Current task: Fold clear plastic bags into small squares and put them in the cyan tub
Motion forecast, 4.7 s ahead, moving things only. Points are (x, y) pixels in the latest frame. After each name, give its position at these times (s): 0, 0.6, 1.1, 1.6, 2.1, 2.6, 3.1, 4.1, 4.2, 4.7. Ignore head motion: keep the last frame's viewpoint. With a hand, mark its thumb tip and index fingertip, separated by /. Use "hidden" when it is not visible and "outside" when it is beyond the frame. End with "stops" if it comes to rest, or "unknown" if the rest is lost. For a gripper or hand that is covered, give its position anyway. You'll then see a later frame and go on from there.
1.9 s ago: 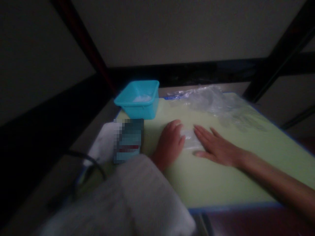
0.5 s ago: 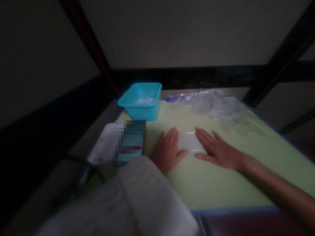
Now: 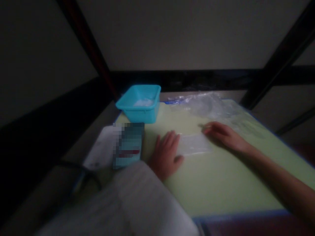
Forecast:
small folded clear plastic bag: (193, 144) (189, 147) (187, 149) (185, 146) (184, 143) (182, 147) (181, 146) (182, 146) stops
left hand: (179, 157)/(180, 137) (165, 141)/(171, 129) (192, 173)/(197, 153) (185, 165)/(193, 152) (194, 184)/(200, 159) (185, 157)/(179, 139) (183, 161)/(173, 137) (188, 161)/(177, 137) (188, 162)/(177, 137) (184, 171)/(181, 146)
right hand: (208, 133)/(205, 132) (209, 139)/(210, 141) (206, 154)/(210, 155) (204, 151)/(207, 154) (201, 149)/(195, 148) (185, 153)/(181, 135) (187, 154)/(182, 134) (187, 159)/(182, 137) (189, 161)/(183, 137) (206, 159)/(198, 153)

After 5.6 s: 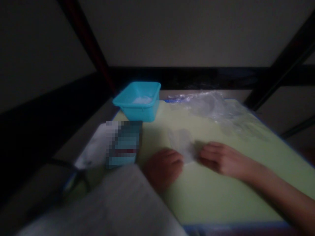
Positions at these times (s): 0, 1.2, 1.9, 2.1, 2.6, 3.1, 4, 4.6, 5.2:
small folded clear plastic bag: (183, 147) (183, 144) (186, 144) (185, 144) (186, 145) (187, 146) (188, 149) stops
left hand: (181, 168)/(182, 168) (179, 160)/(180, 162) (179, 162)/(181, 162) (179, 161)/(181, 163) (180, 161)/(183, 164) (180, 158)/(183, 162) (179, 149)/(180, 154) (168, 144)/(170, 140) (171, 148)/(175, 140)
right hand: (200, 162)/(203, 165) (192, 164)/(186, 157) (206, 159)/(200, 154) (203, 166)/(195, 153) (199, 160)/(193, 157) (201, 159)/(195, 157) (196, 148)/(197, 139) (196, 147)/(199, 135) (199, 146)/(200, 136)

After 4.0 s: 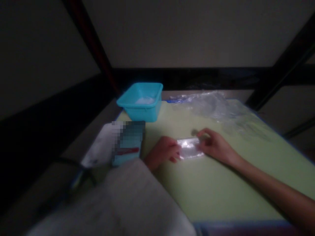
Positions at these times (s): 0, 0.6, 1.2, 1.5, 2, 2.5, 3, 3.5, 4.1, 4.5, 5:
left hand: (182, 149)/(182, 153) (170, 143)/(172, 139) (173, 147)/(178, 140) (174, 148)/(178, 137) (174, 148)/(178, 137) (182, 163)/(187, 153) (179, 167)/(184, 157) (180, 169)/(185, 155) (191, 186)/(196, 158) (190, 186)/(195, 159) (191, 187)/(192, 153)
right hand: (198, 147)/(199, 139) (198, 146)/(202, 134) (202, 145)/(202, 136) (191, 170)/(183, 143) unknown

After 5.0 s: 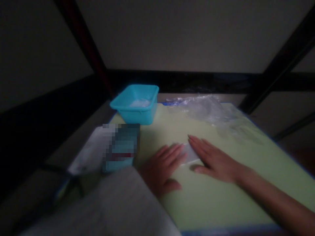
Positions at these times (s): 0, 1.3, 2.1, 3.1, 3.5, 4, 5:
left hand: (186, 193)/(188, 157) (184, 195)/(187, 160) (180, 177)/(185, 155) (178, 157)/(178, 159) (178, 155)/(175, 163) (178, 155)/(178, 162) (182, 158)/(183, 156)
right hand: (194, 173)/(190, 141) (190, 177)/(185, 146) (202, 161)/(198, 161) (200, 152)/(202, 156) (198, 147)/(195, 143) (192, 156)/(186, 151) (192, 157)/(186, 152)

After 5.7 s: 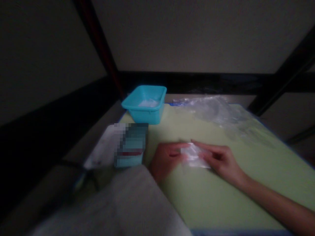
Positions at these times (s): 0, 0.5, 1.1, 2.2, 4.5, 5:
small folded clear plastic bag: (194, 155) (194, 155) (194, 155) (193, 153) (202, 146) (208, 145)
cyan plastic tub: (146, 104) (146, 104) (146, 104) (146, 104) (146, 104) (160, 103)
left hand: (188, 157)/(190, 145) (188, 158)/(187, 138) (191, 158)/(191, 145) (187, 157)/(188, 143) (143, 120)/(143, 117) (147, 119)/(146, 119)
right hand: (199, 155)/(193, 144) (198, 156)/(194, 138) (199, 155)/(192, 142) (196, 157)/(191, 146) (206, 146)/(202, 138) (210, 144)/(208, 136)

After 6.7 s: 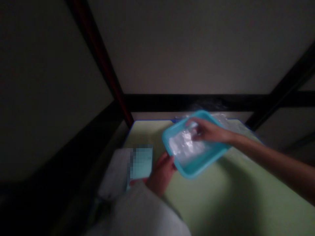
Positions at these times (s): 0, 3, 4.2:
left hand: (176, 155)/(175, 151) (174, 146)/(179, 143) (177, 153)/(178, 152)
right hand: (192, 140)/(186, 128) (188, 157)/(187, 156) (191, 156)/(187, 161)

